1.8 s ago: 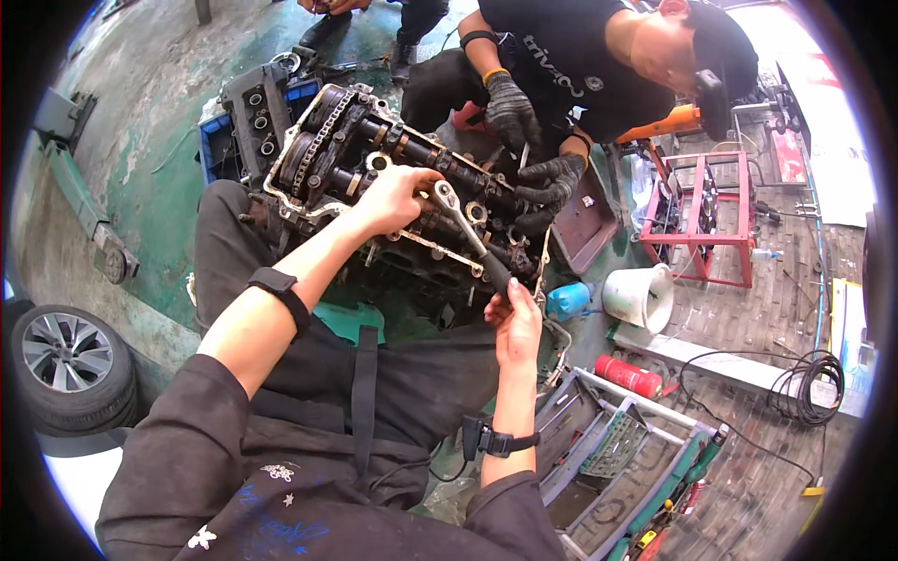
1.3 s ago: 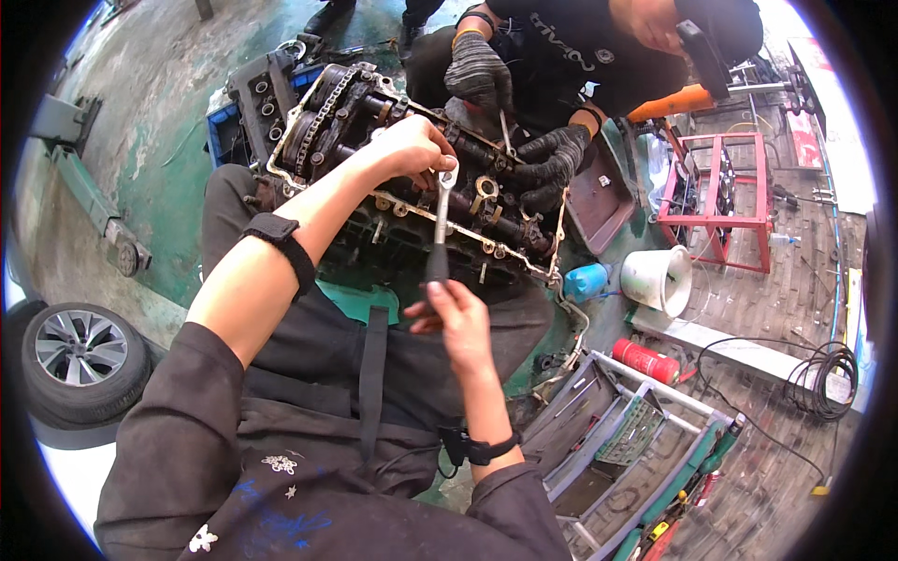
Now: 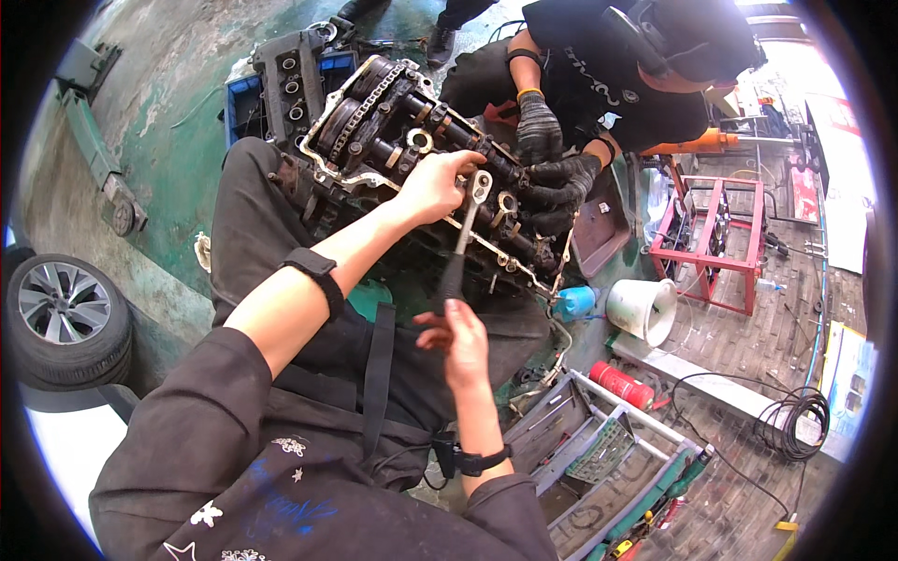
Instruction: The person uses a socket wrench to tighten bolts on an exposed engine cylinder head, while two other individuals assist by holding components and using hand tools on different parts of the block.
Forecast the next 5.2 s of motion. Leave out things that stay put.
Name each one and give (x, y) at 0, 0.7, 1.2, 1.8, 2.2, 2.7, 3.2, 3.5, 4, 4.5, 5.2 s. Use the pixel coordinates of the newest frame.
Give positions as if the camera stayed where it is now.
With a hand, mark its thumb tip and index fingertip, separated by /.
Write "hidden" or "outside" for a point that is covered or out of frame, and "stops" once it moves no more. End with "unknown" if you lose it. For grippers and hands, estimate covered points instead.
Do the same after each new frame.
ratchet socket wrench with black grip: (462, 244) (498, 240) (452, 241) (519, 240) (467, 244) (467, 242) (457, 237) (428, 224) (488, 225) (439, 235) (472, 244)
left hand: (465, 180)/(483, 154) (465, 181)/(479, 164) (471, 183)/(485, 165) (471, 190)/(486, 170) (465, 190)/(483, 170) (460, 181)/(476, 159) (463, 180)/(474, 155) (467, 180)/(468, 157) (454, 175)/(460, 158) (464, 186)/(474, 161) (462, 182)/(475, 167)
right hand: (450, 298)/(437, 299) (513, 285)/(501, 289) (420, 289)/(409, 306) (553, 275)/(535, 280) (461, 291)/(440, 296) (478, 284)/(461, 281) (465, 280)/(441, 284) (417, 262)/(393, 268) (516, 263)/(510, 258) (419, 285)/(415, 285) (489, 293)/(466, 294)

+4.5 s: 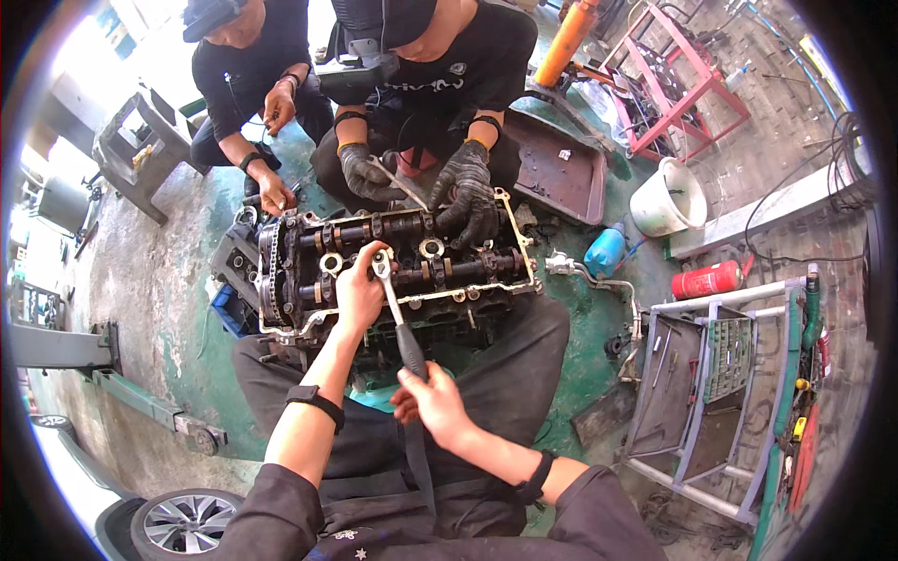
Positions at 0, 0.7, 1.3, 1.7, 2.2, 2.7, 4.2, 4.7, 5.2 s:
ratchet socket wrench with black grip: (397, 317) (432, 302) (448, 277) (428, 308) (434, 299) (425, 308) (402, 311) (454, 272) (423, 308)
left hand: (393, 264)/(383, 241) (390, 262)/(389, 244) (391, 259)/(385, 244) (393, 260)/(398, 234) (389, 261)/(392, 240) (391, 264)/(395, 240) (393, 256)/(392, 235) (392, 259)/(384, 238) (413, 265)/(425, 238)
right hand: (403, 367)/(408, 367) (473, 329)/(460, 342) (507, 282)/(492, 306) (461, 348)/(451, 368) (469, 339)/(467, 356) (446, 346)/(444, 368) (403, 353)/(403, 372) (503, 277)/(498, 287) (426, 349)/(419, 359)

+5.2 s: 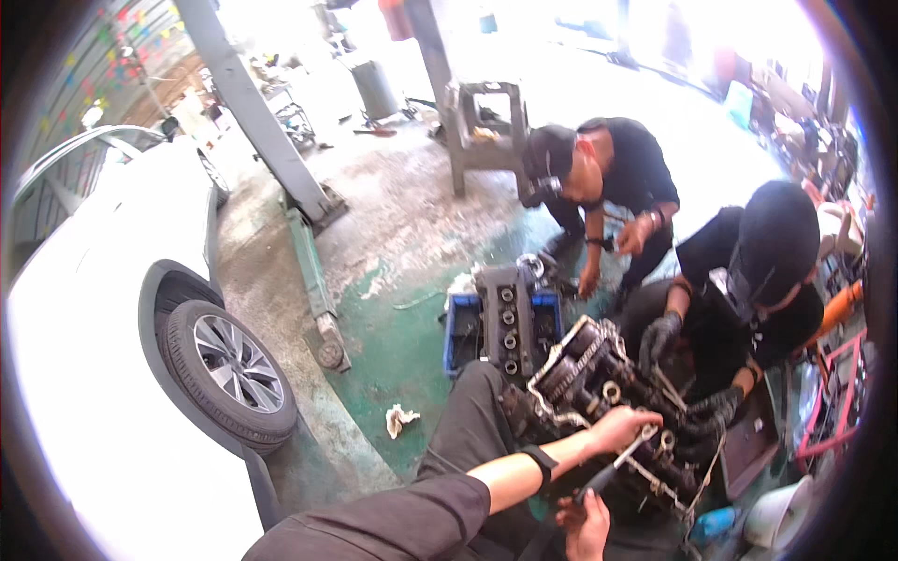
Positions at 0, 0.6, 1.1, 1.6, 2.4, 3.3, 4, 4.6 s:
ratchet socket wrench with black grip: (617, 461) (663, 455) (607, 458) (655, 453) (593, 455) (587, 422) (642, 459) (630, 464)
left hand: (638, 427)/(661, 417) (629, 415)/(649, 399) (631, 418)/(651, 404) (622, 412)/(640, 401) (617, 410)/(631, 398) (646, 407)/(630, 399) (648, 398)/(627, 409) (631, 413)/(644, 398)
right hand: (593, 489)/(579, 490) (683, 479)/(676, 481) (582, 488)/(572, 492) (672, 481)/(667, 479) (570, 481)/(557, 480) (545, 438)/(534, 436) (654, 486)/(643, 485) (626, 499)/(610, 504)

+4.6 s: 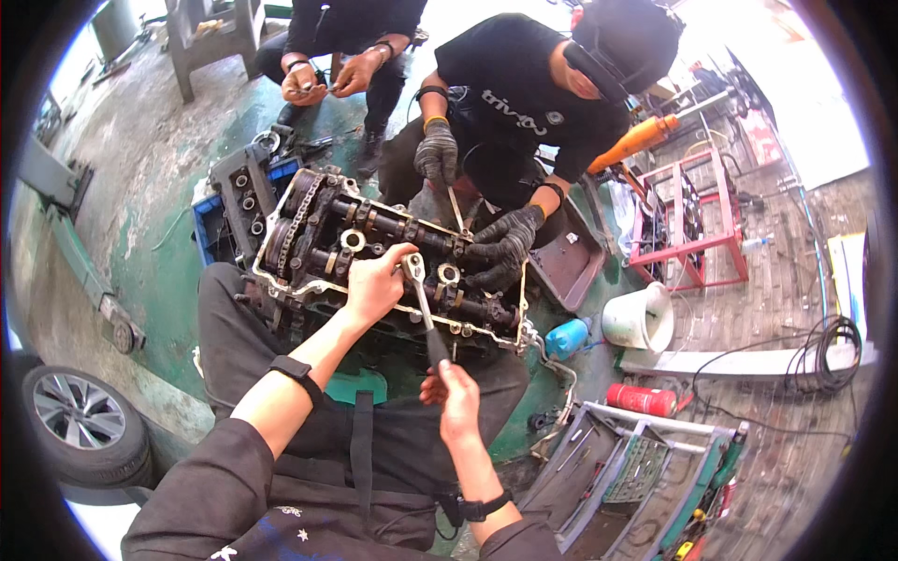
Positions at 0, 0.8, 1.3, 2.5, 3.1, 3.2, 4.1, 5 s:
ratchet socket wrench with black grip: (428, 321) (458, 307) (433, 319) (432, 320) (437, 317) (463, 297) (425, 320) (406, 322)
right hand: (443, 359)/(429, 369) (489, 337)/(486, 332) (447, 358)/(446, 362) (433, 360)/(446, 338) (443, 356)/(462, 327) (489, 326)/(502, 309) (413, 361)/(430, 330) (396, 352)/(392, 345)

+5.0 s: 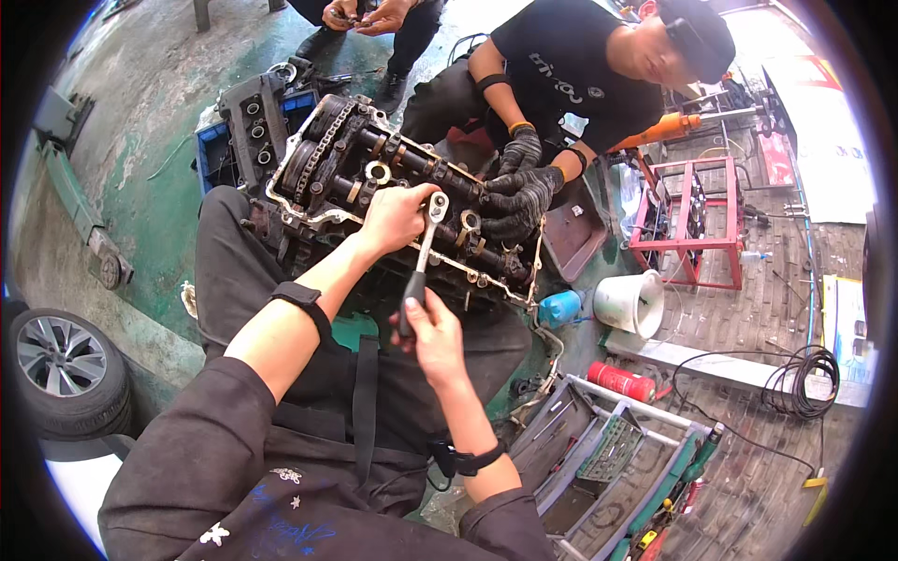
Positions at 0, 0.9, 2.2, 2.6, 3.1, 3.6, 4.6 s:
ratchet socket wrench with black grip: (421, 264) (421, 265) (424, 261) (482, 247) (439, 265) (474, 258) (460, 263)
right hand: (409, 294)/(404, 287) (410, 290)/(402, 281) (412, 300)/(402, 303) (519, 269)/(512, 265) (434, 308)/(426, 304) (496, 292)/(498, 280) (467, 316)/(484, 292)

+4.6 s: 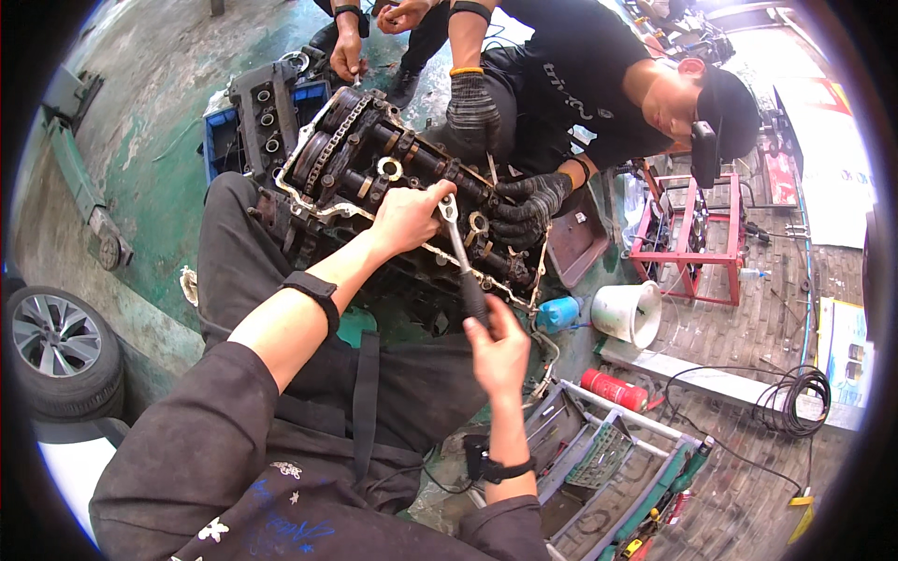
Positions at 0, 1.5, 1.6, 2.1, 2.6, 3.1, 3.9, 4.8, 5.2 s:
ratchet socket wrench with black grip: (464, 264) (467, 263) (464, 265) (437, 266) (475, 261) (405, 254) (391, 257) (444, 301) (476, 265)
left hand: (441, 209)/(449, 187) (438, 206)/(448, 191) (435, 207)/(443, 190) (452, 211)/(454, 193) (438, 206)/(448, 192) (451, 217)/(454, 207) (446, 207)/(443, 199) (457, 274)/(465, 275) (432, 215)/(434, 208)
right hand: (469, 317)/(487, 294) (464, 307)/(492, 291) (459, 309)/(492, 297) (420, 319)/(452, 299) (489, 299)/(505, 278) (341, 333)/(353, 327) (394, 263)/(407, 244) (450, 320)/(463, 290) (487, 285)/(472, 297)

